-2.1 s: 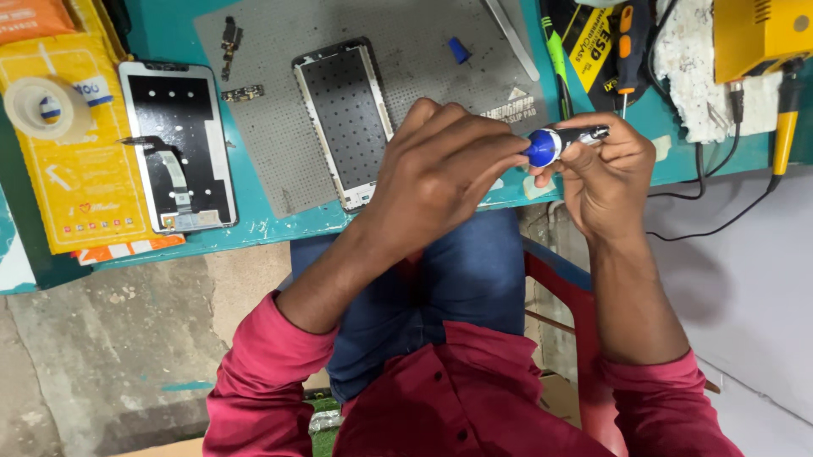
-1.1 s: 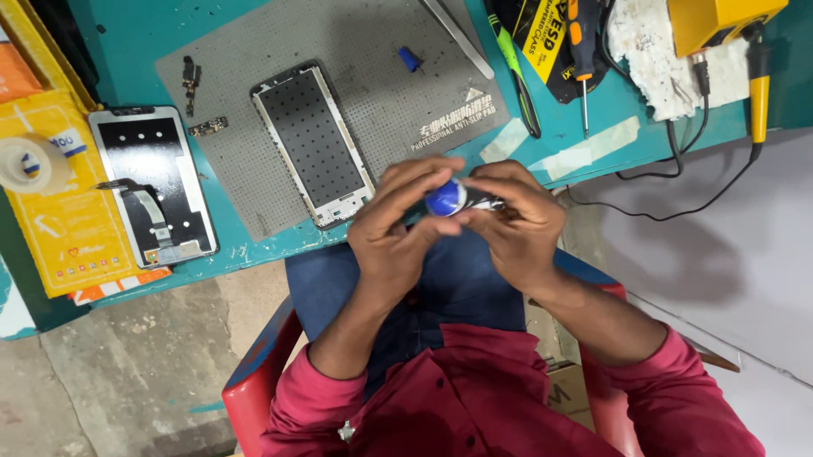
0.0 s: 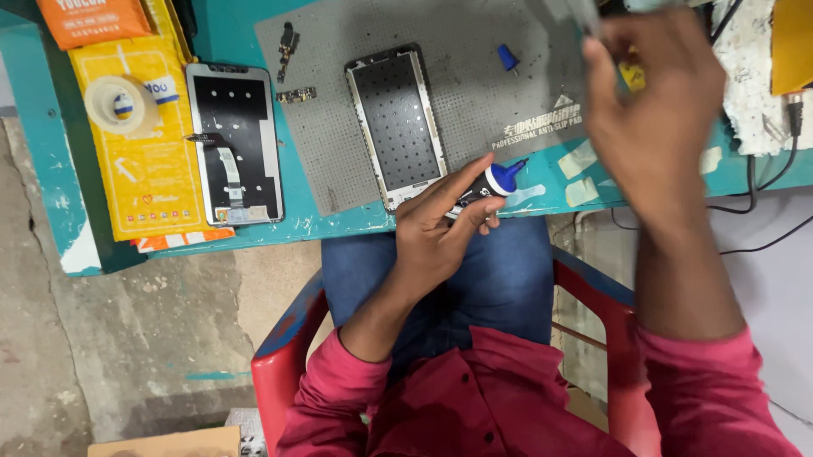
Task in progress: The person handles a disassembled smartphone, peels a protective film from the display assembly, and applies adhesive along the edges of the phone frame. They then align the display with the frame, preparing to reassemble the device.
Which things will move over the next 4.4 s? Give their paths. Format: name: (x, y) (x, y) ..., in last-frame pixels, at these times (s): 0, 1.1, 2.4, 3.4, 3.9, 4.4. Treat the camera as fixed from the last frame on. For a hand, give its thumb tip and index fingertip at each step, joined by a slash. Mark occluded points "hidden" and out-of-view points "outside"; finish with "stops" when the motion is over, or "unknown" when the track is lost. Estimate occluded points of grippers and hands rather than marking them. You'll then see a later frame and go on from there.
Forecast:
black glue tube with blue nozzle: (478, 189) (489, 203) (495, 211) stops
metal tweezers: (584, 15) (585, 202) stops
left hand: (495, 203)/(490, 155) (498, 212)/(505, 177) (503, 223)/(511, 188) (499, 214)/(513, 187) (497, 213)/(508, 185) (497, 214)/(504, 185)
right hand: (599, 59)/(603, 50) (575, 204)/(588, 190) (589, 203)/(595, 197) (578, 210)/(592, 197) stops

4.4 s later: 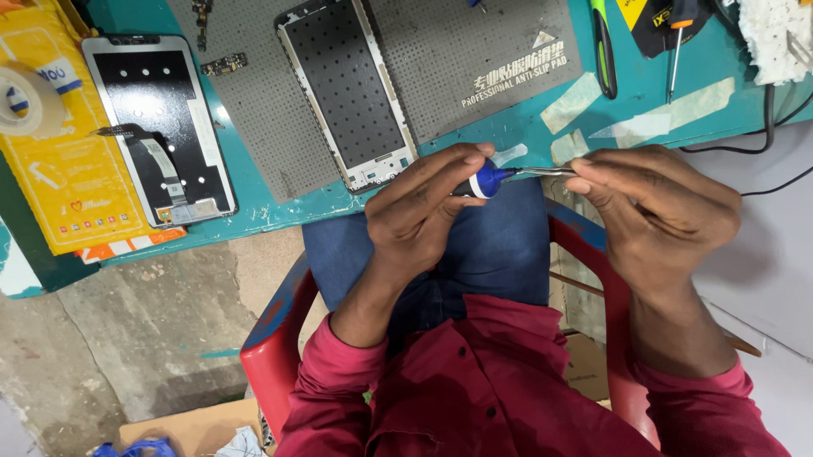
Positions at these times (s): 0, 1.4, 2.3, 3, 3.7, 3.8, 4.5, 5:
black glue tube with blue nozzle: (465, 185) (474, 173) (472, 174) (457, 170) (480, 112) (495, 110) (499, 109) (486, 109)
metal tweezers: (579, 171) (582, 169) (594, 173) (593, 149) (610, 156) (616, 158) (605, 169) (618, 159)
left hand: (471, 189)/(475, 155) (484, 173)/(503, 160) (485, 173)/(499, 164) (477, 169)/(494, 165) (491, 123)/(489, 77) (508, 119)/(514, 84) (534, 157)/(532, 147) (501, 133)/(514, 124)
right hand: (569, 176)/(583, 160) (577, 164)/(585, 160) (586, 173)/(600, 161) (593, 149)/(596, 139) (593, 153)/(612, 139) (598, 157)/(619, 149) (588, 164)/(609, 167) (597, 161)/(624, 155)

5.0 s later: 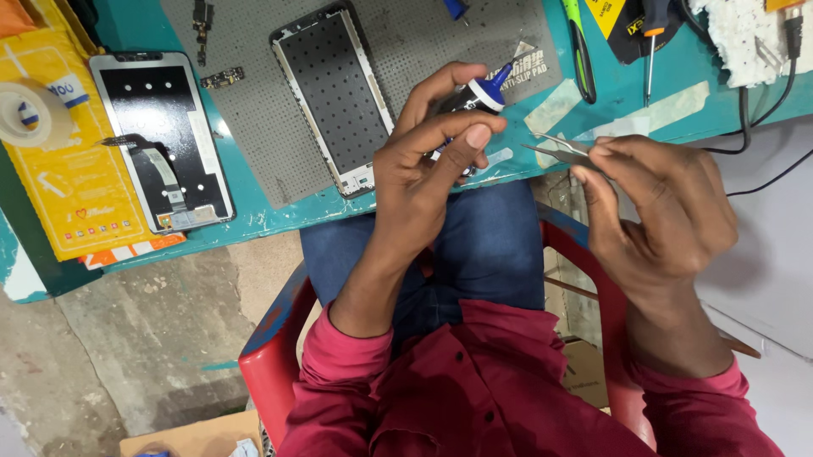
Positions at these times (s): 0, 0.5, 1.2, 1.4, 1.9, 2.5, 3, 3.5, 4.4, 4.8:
black glue tube with blue nozzle: (470, 114) (486, 120) (482, 124) (490, 151) (473, 147) (493, 175) (512, 194) (502, 203) (524, 181) (521, 184)
metal tweezers: (597, 159) (605, 156) (623, 147) (620, 162) (582, 55) (546, 17) stops
left hand: (485, 136)/(498, 127) (488, 128)/(490, 159) (498, 149)/(477, 87) (523, 170)/(508, 119) (494, 160)/(483, 112) (493, 198)/(482, 153) (440, 213)/(440, 190) (425, 224)/(423, 221) (417, 216)/(418, 203) (447, 213)/(428, 171)
right hand: (577, 161)/(600, 154) (583, 156)/(609, 147) (591, 151)/(620, 131) (574, 160)/(599, 133) (567, 85)/(583, 41) (499, 172)/(501, 142) (519, 190)/(517, 165) (497, 206)/(506, 172) (514, 181)/(527, 153) (511, 186)/(526, 157)

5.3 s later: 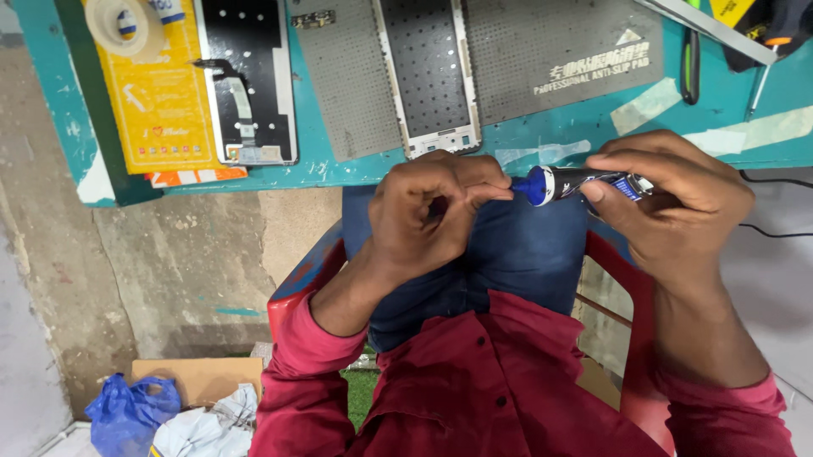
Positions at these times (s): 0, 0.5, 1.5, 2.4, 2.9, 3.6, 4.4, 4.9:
black glue tube with blue nozzle: (583, 185) (621, 156) (631, 132) (494, 31) (496, 31) (575, 62) (538, 83) (543, 69)
black and silver phone frame: (427, 65) (427, 65) (427, 65) (434, 51) (438, 63) (414, 78) stops
left hand: (483, 184)/(454, 176) (365, 175)/(357, 186) (335, 175)/(325, 154) (428, 198)/outside (454, 197)/outside (449, 201)/outside (438, 209)/outside (436, 208)/outside
right hand: (582, 179)/(602, 155) (597, 163)/(606, 144) (618, 139)/(644, 99) (477, 32)/(510, 7) (486, 31)/outside (591, 24)/outside (551, 60)/outside (559, 39)/outside

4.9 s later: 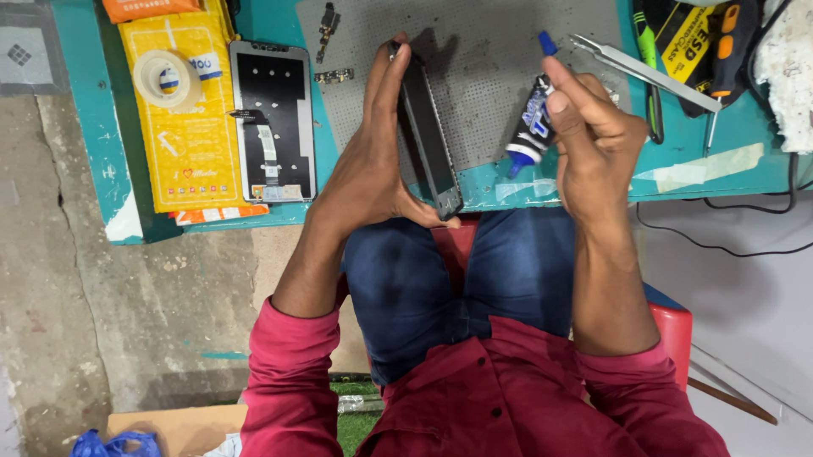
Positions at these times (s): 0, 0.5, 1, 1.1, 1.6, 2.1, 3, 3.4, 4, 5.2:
black glue tube with blue nozzle: (533, 124) (490, 19) (485, 34) (470, 32) (449, 13) (441, 19) (442, 22) (441, 25) (441, 31) (444, 53)
black and silver phone frame: (427, 133) (430, 126) (412, 111) (397, 103) (397, 109) stops
left hand: (444, 241)/(395, 58) (454, 239)/(386, 47) (444, 218)/(382, 35) (438, 215)/(353, 24) (433, 223)/(341, 24) stops
right hand: (546, 102)/(554, 68) (501, 25)/outside (482, 36)/(488, 14) (475, 41)/(478, 21) (455, 19)/(461, 11) (444, 17)/(494, 45) (447, 25)/(489, 56) (448, 28)/(471, 53) (451, 34)/(478, 64) (448, 53)/(458, 55)

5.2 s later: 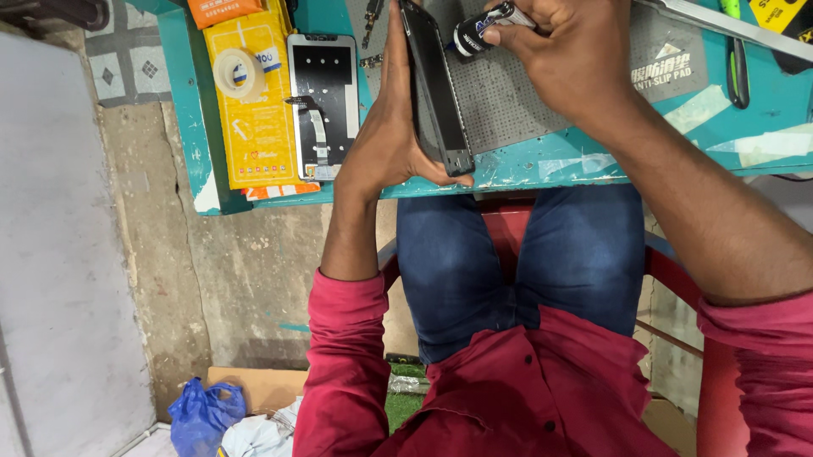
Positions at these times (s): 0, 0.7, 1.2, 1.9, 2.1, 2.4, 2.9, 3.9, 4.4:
black glue tube with blue nozzle: (488, 29) (493, 42) (497, 50) (499, 63) (502, 68) (504, 78) (509, 99) (519, 145) (524, 152)
left hand: (475, 198)/(390, 11) (472, 199)/(390, 10) (473, 196)/(391, 10) (473, 195)/(392, 11) (471, 196)/(393, 15) (474, 195)/(394, 20) (472, 188)/(395, 23) (462, 184)/(397, 30) (465, 183)/(397, 30)
right hand: (492, 29)/(502, 29) (497, 40)/(496, 30) (500, 49)/(501, 35) (500, 63)/(504, 49) (503, 69)/(505, 53) (505, 78)/(506, 62) (510, 100)/(514, 79) (522, 143)/(524, 127) (534, 149)/(537, 130)

